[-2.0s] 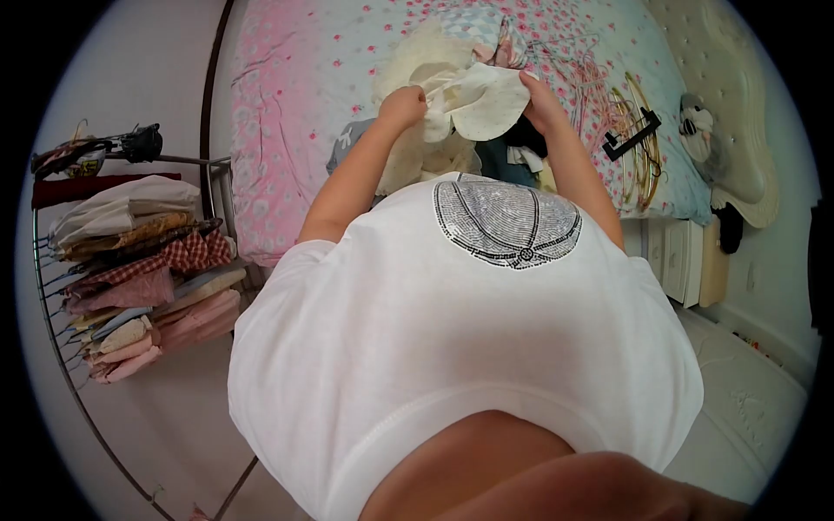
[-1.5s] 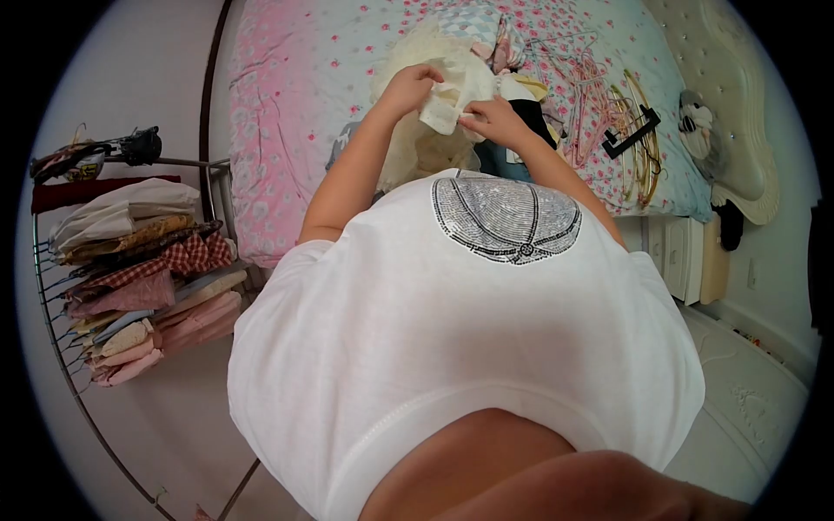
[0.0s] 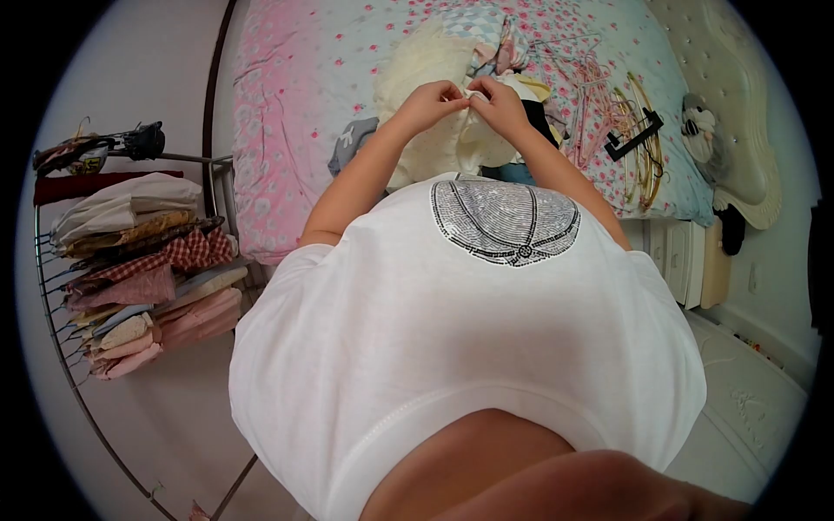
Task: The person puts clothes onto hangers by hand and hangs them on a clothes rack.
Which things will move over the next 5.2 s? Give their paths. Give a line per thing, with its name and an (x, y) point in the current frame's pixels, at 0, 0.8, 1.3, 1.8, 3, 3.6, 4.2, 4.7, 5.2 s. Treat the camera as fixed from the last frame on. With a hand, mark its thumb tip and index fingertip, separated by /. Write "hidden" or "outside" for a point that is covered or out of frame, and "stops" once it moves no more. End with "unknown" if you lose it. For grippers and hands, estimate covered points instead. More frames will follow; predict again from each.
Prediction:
cream tulle dress: (437, 111) (438, 111) (439, 110) (450, 113) (469, 110) (520, 96) (525, 90) (505, 89) (501, 86)
left hand: (466, 104)/(458, 103) (459, 100)/(459, 105) (431, 95)/(429, 99) (424, 96)/(421, 99) (499, 96)/(496, 99) (588, 109)/(574, 78) (548, 90)/(544, 77) (525, 94)/(519, 84) (523, 95)/(515, 84)
right hand: (470, 98)/(471, 90) (469, 108)/(469, 102) (482, 103)/(483, 97) (544, 95)/(545, 92) (546, 127)/(553, 114) (583, 85)/(576, 80) (574, 99)/(570, 96) (565, 118)/(573, 115) (563, 110)/(574, 107)

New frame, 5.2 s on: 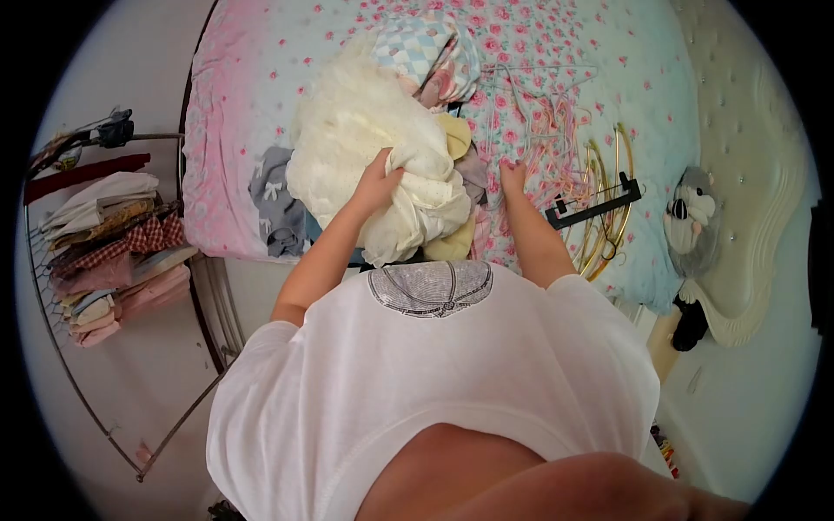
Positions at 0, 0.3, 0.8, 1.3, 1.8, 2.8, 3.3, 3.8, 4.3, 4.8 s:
cream tulle dress: (375, 156) (373, 154) (372, 153) (371, 151) (371, 159) (365, 173) (367, 191) (391, 187) (374, 201) (341, 202)
grey wire hanger: (519, 107) (520, 105) (511, 104) (510, 110) (502, 124) (480, 127) (480, 155) (498, 209) (504, 232) (398, 210)
left hand: (400, 170)/(400, 152) (401, 173)/(401, 154) (402, 173)/(404, 156) (403, 173)/(406, 157) (405, 176)/(409, 160) (381, 187)/(383, 167) (409, 204)/(401, 189) (435, 222)/(434, 211) (336, 198)/(340, 189) (309, 181)/(318, 176)
right hand: (498, 164)/(520, 159) (503, 158)/(522, 157) (484, 130)/(498, 127) (522, 110)/(516, 112) (510, 142)/(508, 139) (503, 129)/(493, 124) (512, 187)/(505, 176) (517, 241)/(517, 225) (546, 261)/(537, 255) (399, 232)/(408, 203)

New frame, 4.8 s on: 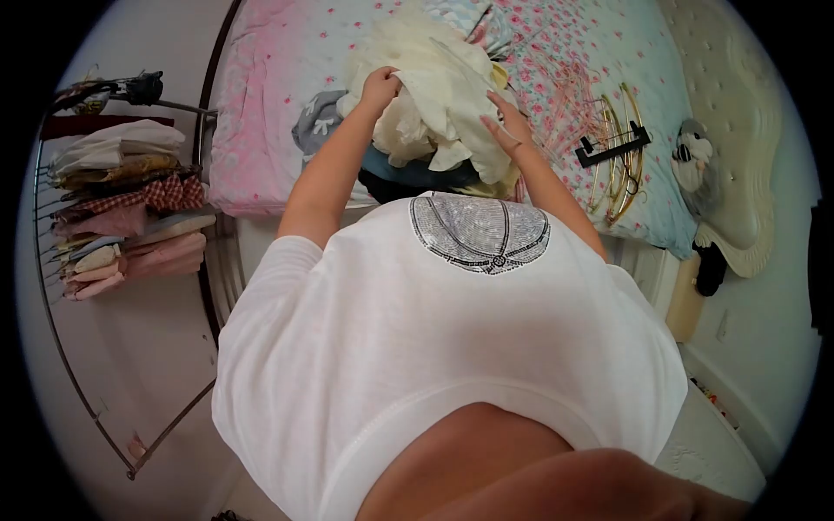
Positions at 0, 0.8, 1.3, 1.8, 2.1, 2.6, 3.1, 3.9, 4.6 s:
cream tulle dress: (427, 94) (411, 83) (413, 93) (421, 94) (423, 91) (410, 85) (415, 83) stops
grey wire hanger: (480, 102) (448, 76) (448, 69) (454, 68) (465, 60) (434, 73) (427, 67) (458, 66) (462, 81)
left hand: (398, 76)/(404, 75) (410, 83)/(400, 67) (438, 139)/(434, 110) (402, 100)/(407, 99) (384, 79)/(397, 76) (410, 53)/(417, 57) (410, 63)/(405, 63) (386, 55)/(384, 56) (387, 46)/(382, 44)
right hand: (482, 118)/(489, 95) (436, 100)/(446, 81) (459, 75)/(465, 69) (480, 83)/(488, 78) (485, 74)/(494, 67) (425, 84)/(436, 64) (445, 74)/(449, 69) (508, 54)/(503, 62) (494, 65)/(499, 76)

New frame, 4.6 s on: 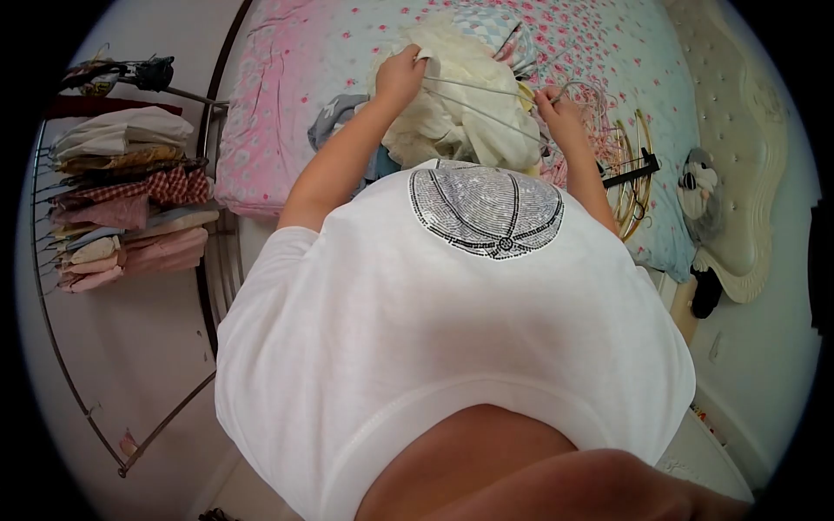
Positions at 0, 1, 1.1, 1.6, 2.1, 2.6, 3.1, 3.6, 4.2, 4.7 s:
grey wire hanger: (500, 104) (501, 105) (494, 106) (499, 102) (482, 70) (473, 67) (473, 74) (464, 85) (474, 88) (470, 101)
left hand: (426, 58)/(420, 54) (444, 69)/(447, 64) (443, 70)/(446, 65) (441, 86)/(448, 75) (444, 67)/(438, 64) (434, 63)/(430, 56) (407, 69)/(410, 62) (396, 77)/(395, 73) (428, 87)/(423, 84) (426, 99)/(424, 91)
right hand: (534, 92)/(536, 102) (524, 81)/(522, 92) (517, 86)/(516, 96) (528, 84)/(523, 94) (478, 107)/(490, 99) (513, 121)/(514, 114) (555, 109)/(554, 110) (549, 109)/(548, 111) (500, 104)/(503, 93) (470, 120)/(475, 114)

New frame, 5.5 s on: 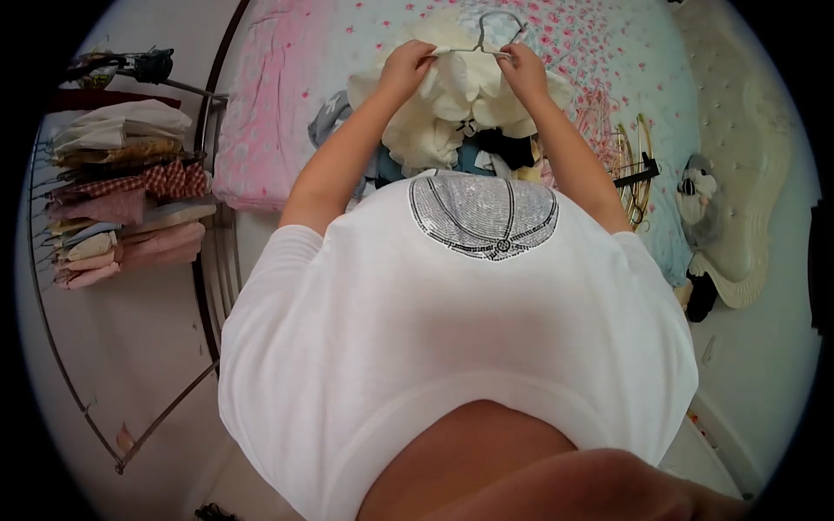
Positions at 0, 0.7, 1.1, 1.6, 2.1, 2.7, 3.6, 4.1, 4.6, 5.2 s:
cream tulle dress: (453, 94) (444, 89) (446, 78) (446, 77) (449, 82) (451, 88) (454, 93) (456, 93) (449, 94) (449, 95)
grey wire hanger: (476, 52) (453, 131) (464, 120) (464, 120) (464, 120) (466, 141) (479, 155) stops
left hand: (430, 59)/(431, 52) (419, 112)/(424, 107) (450, 84)/(453, 80) (464, 67)/(461, 79) (457, 65)/(452, 73) (461, 88)/(450, 96) (458, 94)/(445, 102) (456, 96)/(442, 104) (461, 129)/(454, 111) (450, 111)/(448, 109)
right hand: (497, 55)/(500, 51) (488, 96)/(488, 86) (466, 70)/(472, 63) (465, 74)/(465, 71) (464, 78)/(466, 76) (469, 118)/(470, 116) (472, 135)/(474, 133) (470, 131)/(472, 128) (470, 114)/(471, 113) (477, 134)/(480, 115)

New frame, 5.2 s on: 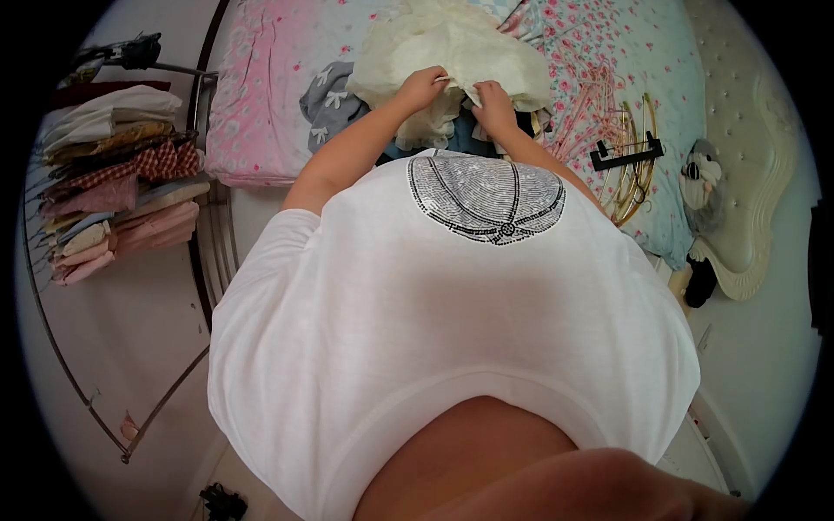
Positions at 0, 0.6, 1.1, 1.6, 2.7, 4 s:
cream tulle dress: (446, 65) (449, 66) (443, 59) (444, 49) (442, 80) (427, 69)
grey wire hanger: (476, 126) (475, 128) (474, 124) (463, 85) (478, 65) (439, 60)
left hand: (447, 82)/(444, 79) (435, 83)/(431, 80) (429, 100)/(442, 95) (422, 84)/(432, 67) (435, 69)/(426, 58) (399, 66)/(386, 67)
right hand: (475, 105)/(479, 86) (481, 103)/(488, 85) (492, 112)/(490, 91) (489, 79)/(489, 72) (523, 62)/(527, 52) (504, 83)/(506, 74)

